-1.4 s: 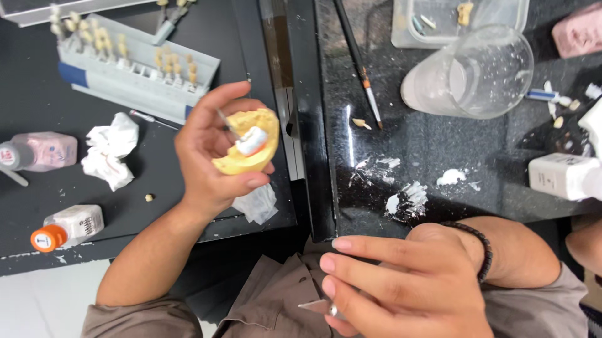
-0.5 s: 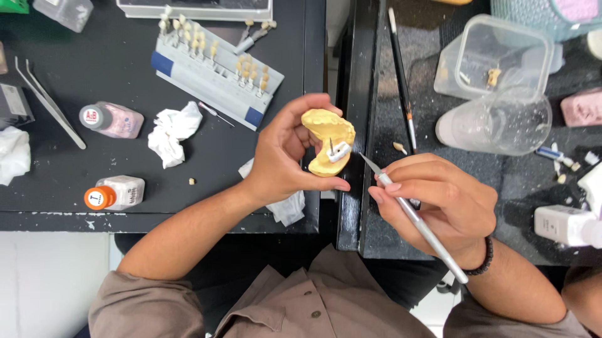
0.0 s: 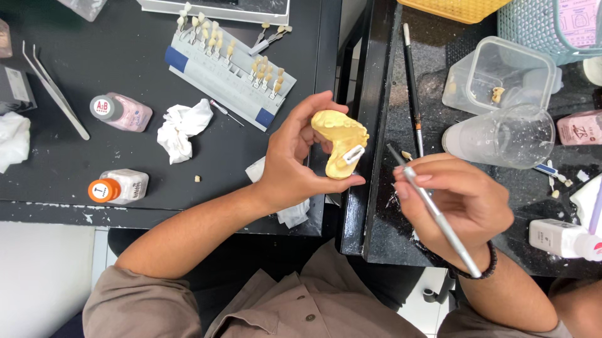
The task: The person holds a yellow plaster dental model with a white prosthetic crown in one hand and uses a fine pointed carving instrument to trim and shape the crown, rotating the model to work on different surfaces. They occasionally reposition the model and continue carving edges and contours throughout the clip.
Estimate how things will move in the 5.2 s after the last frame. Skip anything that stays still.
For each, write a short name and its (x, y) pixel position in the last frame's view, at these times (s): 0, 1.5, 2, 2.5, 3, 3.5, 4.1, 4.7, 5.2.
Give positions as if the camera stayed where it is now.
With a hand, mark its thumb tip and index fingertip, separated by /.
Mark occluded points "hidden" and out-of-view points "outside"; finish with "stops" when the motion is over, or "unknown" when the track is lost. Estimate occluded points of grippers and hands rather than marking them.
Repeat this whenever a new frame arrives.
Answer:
yellow plaster dental model with white crown: (344, 142) (385, 149) (374, 150) (358, 136) (323, 85) (324, 41) (320, 15) (322, 4) outside
silver-handled carving knife: (437, 214) (513, 201) (504, 207) (483, 189) (426, 130) (418, 109) (450, 70) (443, 38) (442, 34)
left hand: (358, 186)/(334, 100) (367, 101)/(426, 144) (361, 99)/(420, 141) (349, 86)/(403, 130) (302, 40)/(362, 62) (304, 37)/(323, 11) (294, 25)/outside (290, 39)/outside (282, 6)/outside
right hand: (404, 180)/(423, 171) (468, 169)/(488, 161) (453, 171)/(480, 160) (436, 155)/(462, 142) (380, 104)/(395, 87) (375, 78)/(392, 58) (409, 45)/(419, 34) (402, 11)/(409, 13) (393, 14)/(409, 14)

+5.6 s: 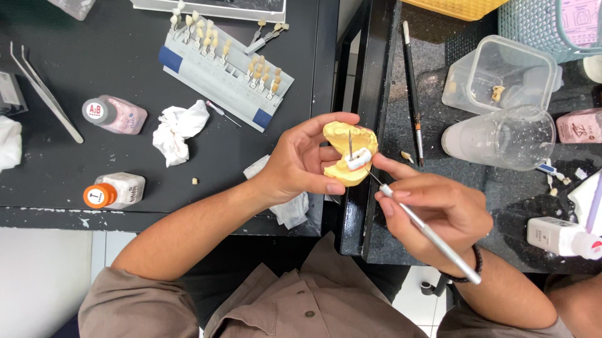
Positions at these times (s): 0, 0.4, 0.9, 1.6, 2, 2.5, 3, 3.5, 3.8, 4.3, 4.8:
yellow plaster dental model with white crown: (353, 152) (359, 156) (364, 153) (365, 150) (367, 152) (370, 154) (375, 152) (374, 149) (380, 146) (381, 140) (382, 137)
silver-handled carving knife: (425, 229) (428, 237) (431, 242) (425, 246) (424, 247) (426, 246) (432, 243) (437, 241) (449, 235) (449, 221) (453, 217)
left hand: (340, 191)/(355, 117) (344, 196)/(363, 119) (349, 200)/(366, 103) (352, 199)/(360, 117) (354, 200)/(363, 122) (357, 202)/(365, 125) (362, 200)/(370, 124) (360, 197)/(368, 122) (367, 191)/(383, 108) (368, 178)/(384, 102) (368, 169)/(380, 99)
right hand: (387, 195)/(400, 190) (386, 197)/(402, 194) (391, 204)/(410, 198) (384, 208)/(405, 205) (383, 209)/(402, 206) (386, 208)/(405, 206) (391, 205)/(410, 203) (395, 203)/(415, 198) (407, 194)/(425, 190) (405, 185)/(426, 178) (411, 175)/(430, 171)

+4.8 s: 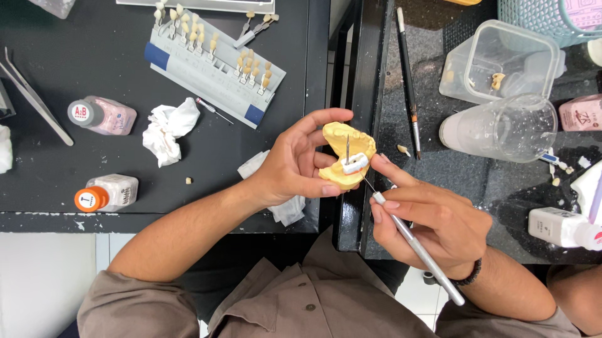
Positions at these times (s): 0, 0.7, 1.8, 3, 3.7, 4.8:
yellow plaster dental model with white crown: (351, 155) (344, 144) (346, 133) (347, 158) (346, 161) (348, 121)
silver-handled carving knife: (415, 244) (409, 242) (403, 226) (463, 189) (452, 167) (413, 205)
left hand: (336, 190)/(350, 115) (335, 190)/(339, 100) (336, 178)/(342, 93) (323, 202)/(362, 105) (322, 203)/(363, 97) (336, 166)/(346, 77)
right hand: (376, 198)/(393, 197) (370, 197)/(388, 199) (366, 184)/(380, 180) (427, 155)/(440, 155) (414, 141)/(422, 141) (373, 167)/(390, 166)

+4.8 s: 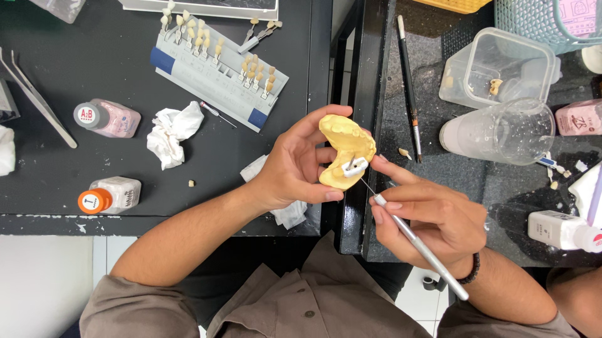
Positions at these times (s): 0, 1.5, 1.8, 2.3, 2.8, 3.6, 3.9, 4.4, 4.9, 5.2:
yellow plaster dental model with white crown: (350, 151) (341, 147) stops
silver-handled carving knife: (416, 241) (405, 238) (402, 237) stops
left hand: (338, 196)/(348, 107) (331, 192)/(339, 99) (331, 192)/(336, 104) stops
right hand: (376, 200)/(393, 200) (365, 194)/(384, 197) (362, 194)/(379, 195) stops

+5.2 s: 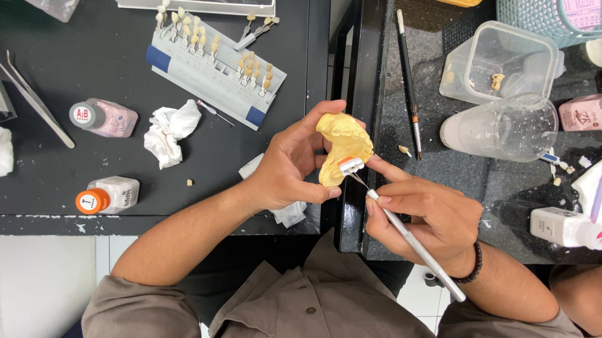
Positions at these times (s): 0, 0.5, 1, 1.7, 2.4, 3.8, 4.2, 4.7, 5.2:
yellow plaster dental model with white crown: (346, 148) (345, 148) (345, 147) (346, 146) (346, 142) (350, 134) stops
silver-handled carving knife: (409, 238) (407, 237) (406, 235) (409, 234) (409, 230) (413, 217) (419, 216) (424, 211) (421, 210)
left hand: (335, 194)/(343, 104) (337, 194)/(341, 106) (336, 193)/(341, 106) (339, 190)/(344, 97) (339, 187)/(343, 94) (339, 174)/(347, 91) (336, 170)/(352, 96) (335, 165)/(358, 103) (329, 162)/(359, 105)
right hand: (370, 194)/(387, 195) (368, 195)/(383, 194) (366, 195)/(382, 194) (368, 195)/(385, 192) (368, 190)/(384, 186) (372, 176)/(387, 172) (377, 172)/(393, 168) (383, 172)/(398, 167) (382, 174)/(397, 169)

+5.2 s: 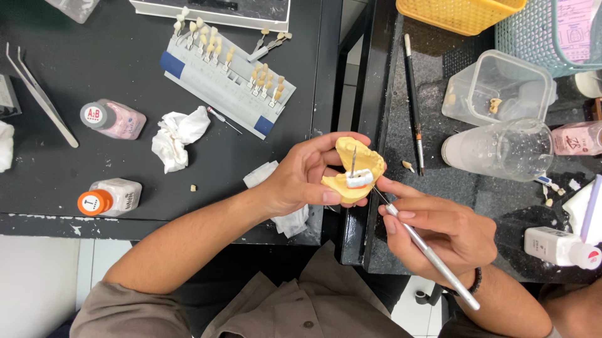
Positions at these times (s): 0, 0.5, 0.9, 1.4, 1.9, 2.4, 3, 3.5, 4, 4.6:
yellow plaster dental model with white crown: (357, 171) (360, 164) (357, 163) (355, 165) (354, 163) (352, 162) (356, 160) (360, 159) (360, 162) (360, 167)
silver-handled carving knife: (429, 252) (425, 250) (427, 256) (424, 255) (422, 253) (433, 244) (432, 241) (436, 239) (430, 244) (422, 246)
left hand: (339, 197)/(368, 140) (346, 204)/(360, 123) (348, 208)/(354, 117) (347, 208)/(350, 124) (341, 207)/(346, 117) (343, 209)/(346, 116) (347, 201)/(353, 125) (352, 203)/(352, 123) (352, 204)/(354, 129) (353, 208)/(356, 135)
right hand: (390, 212)/(405, 208) (388, 210)/(403, 207) (383, 211)/(403, 213) (381, 211)/(400, 214) (381, 209)/(398, 213) (391, 207)/(406, 207) (392, 201)/(407, 200) (393, 201)/(407, 199) (386, 203)/(404, 206) (380, 205)/(398, 206)

